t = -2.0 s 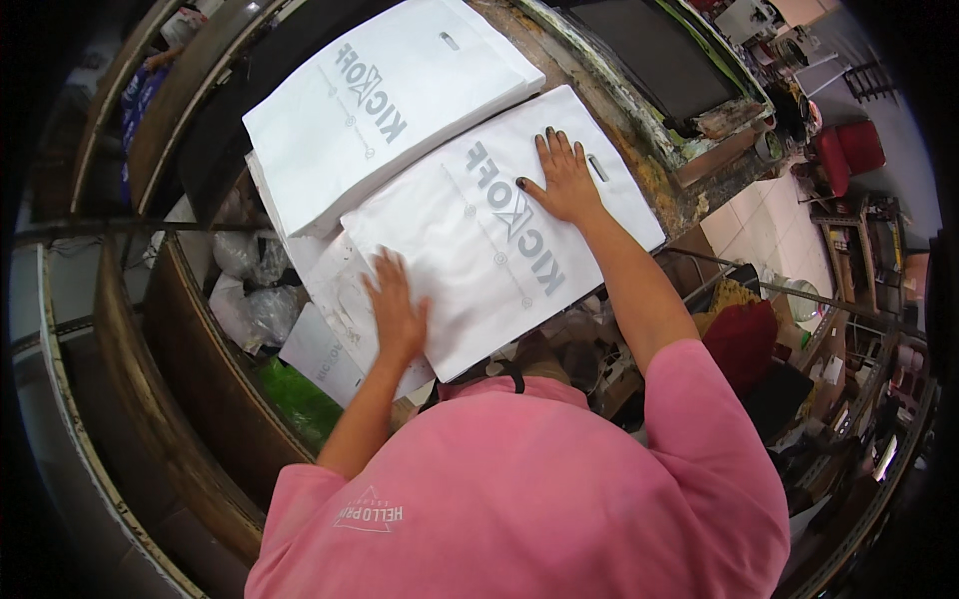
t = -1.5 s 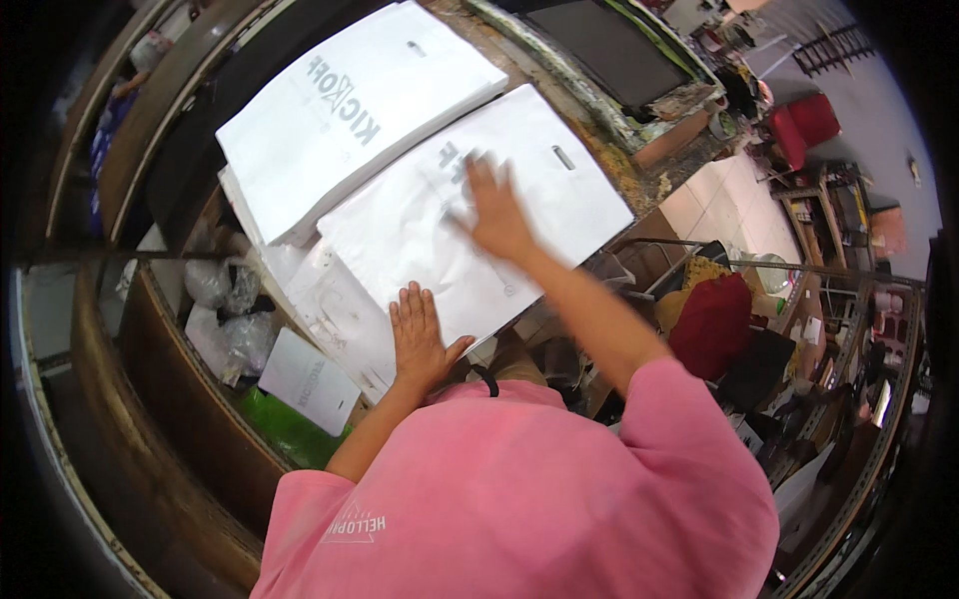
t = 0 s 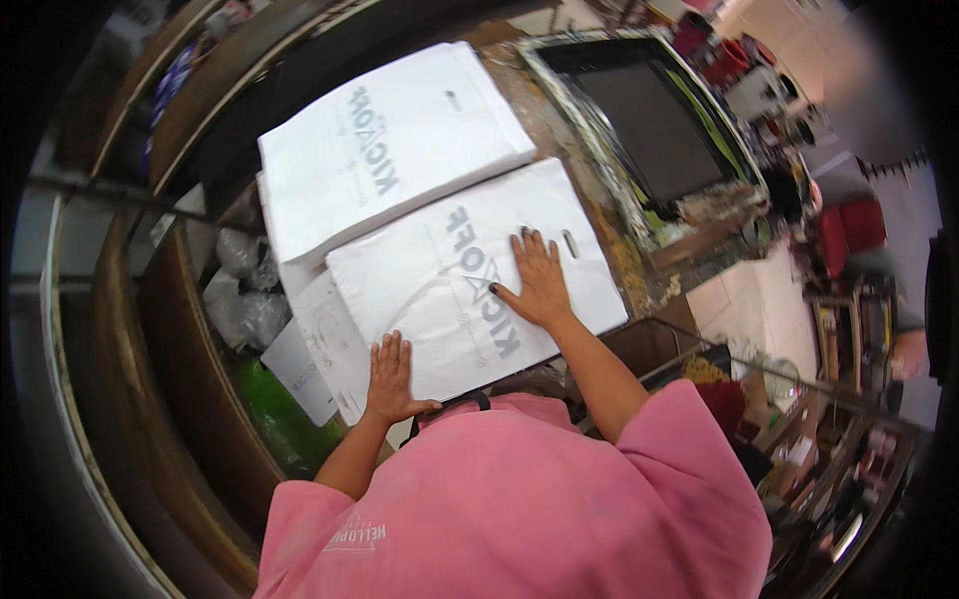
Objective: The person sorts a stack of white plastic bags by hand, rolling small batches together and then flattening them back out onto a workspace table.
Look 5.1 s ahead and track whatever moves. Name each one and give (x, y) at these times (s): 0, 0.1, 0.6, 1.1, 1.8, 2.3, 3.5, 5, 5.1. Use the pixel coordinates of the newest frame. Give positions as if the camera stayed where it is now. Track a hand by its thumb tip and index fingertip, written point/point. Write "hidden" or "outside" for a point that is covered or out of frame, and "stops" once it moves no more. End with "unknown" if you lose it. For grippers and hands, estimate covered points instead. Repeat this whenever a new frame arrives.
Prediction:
batch of white bags with faint mirrored KICKOFF logo: (474, 279) (474, 279) (474, 281) (474, 277) (481, 274) (479, 292) (390, 137) (403, 138) (405, 132)
left hand: (440, 403)/(404, 341) (437, 404)/(404, 339) (383, 320)/(356, 314) (385, 312)/(360, 314) (375, 298)/(368, 308) (376, 344)/(371, 336) (280, 166)/(282, 164) (308, 172)/(308, 175) (312, 167)/(310, 170)
right hand: (497, 285)/(519, 236) (499, 281)/(520, 234) (567, 230)/(595, 209) (561, 236)/(591, 216) (578, 228)/(578, 221) (594, 248)/(594, 235) (481, 76)/(488, 72) (512, 85)/(518, 84) (516, 82)/(524, 80)

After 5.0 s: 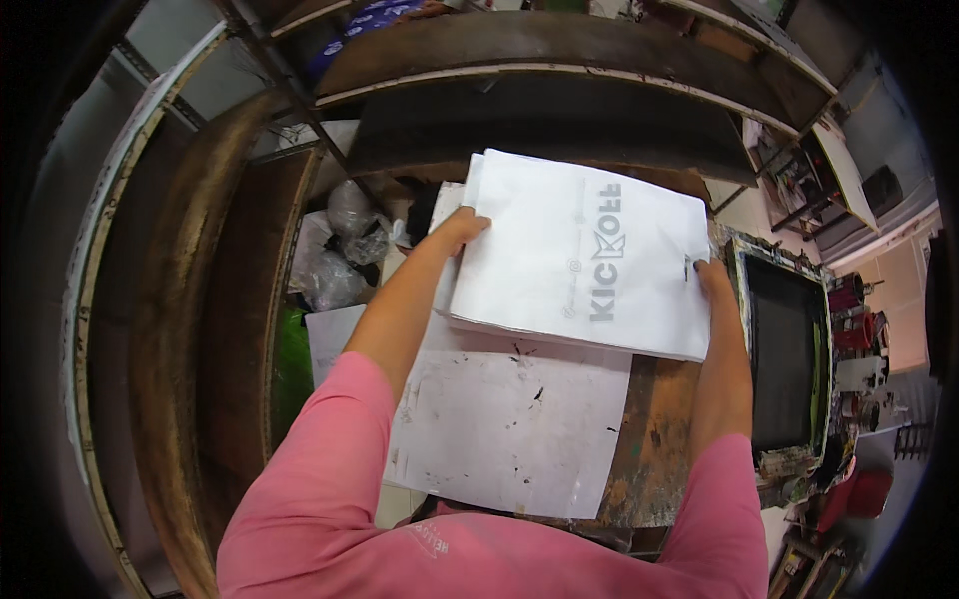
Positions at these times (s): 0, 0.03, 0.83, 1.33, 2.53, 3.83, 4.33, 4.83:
batch of white bags with black KICKOFF logo: hidden hidden (55, 407) (72, 360) (70, 402) (536, 478) (549, 439) (553, 437)
left hand: (490, 225)/(483, 224) (497, 223)/(488, 221) (178, 480)/(186, 481) (55, 433)/(71, 437) (73, 470)/(74, 465) (413, 449)/(417, 432) (443, 443)/(431, 410) (442, 428)/(435, 418)
right hand: (693, 262)/(695, 261) (698, 262)/(702, 262) (503, 471)/(503, 436) (503, 444)/(518, 406) (143, 466)/(157, 447) (658, 469)/(654, 446) (647, 443)/(667, 420) (653, 447)/(666, 427)

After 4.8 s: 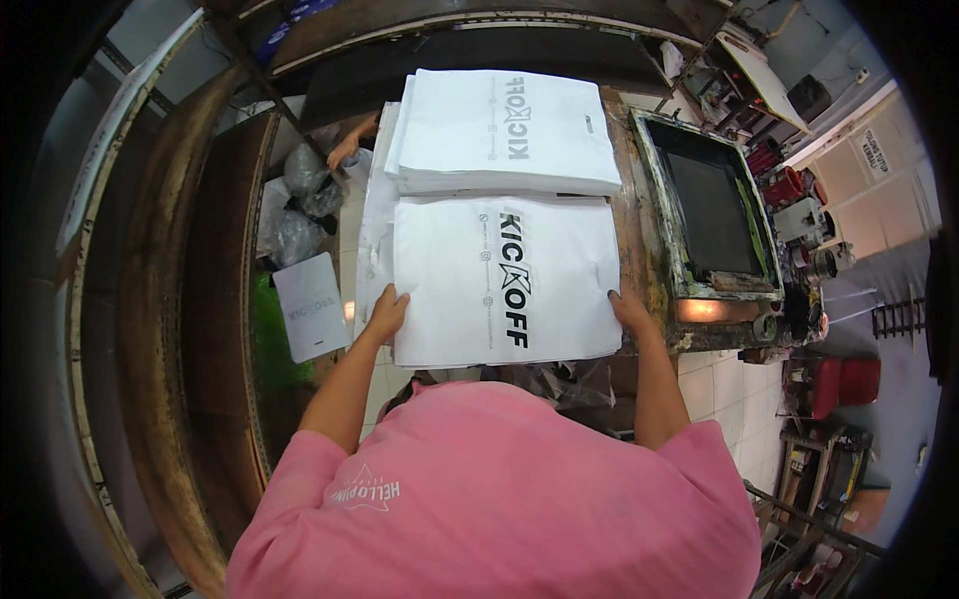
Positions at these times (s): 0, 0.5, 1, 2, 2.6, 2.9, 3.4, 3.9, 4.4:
batch of white bags with black KICKOFF logo: (506, 280) (473, 279) (473, 284) (426, 281) (490, 250) (456, 248) (468, 249) stops
left hand: (406, 295)/(399, 292) (414, 292)/(409, 292) (436, 286)/(436, 268) (427, 268)/(427, 269) (507, 306)/(477, 247) (507, 302)/(471, 230) (500, 317)/(474, 217) (489, 310)/(483, 221) (485, 311)/(479, 223)
right hand: (608, 294)/(616, 277) (496, 305)/(508, 291) (517, 285)/(541, 264) (447, 254)/(455, 265) (530, 213)/(505, 199) (414, 217)/(471, 151) (447, 207)/(475, 142) (452, 210)/(491, 141) (442, 216)/(481, 143)

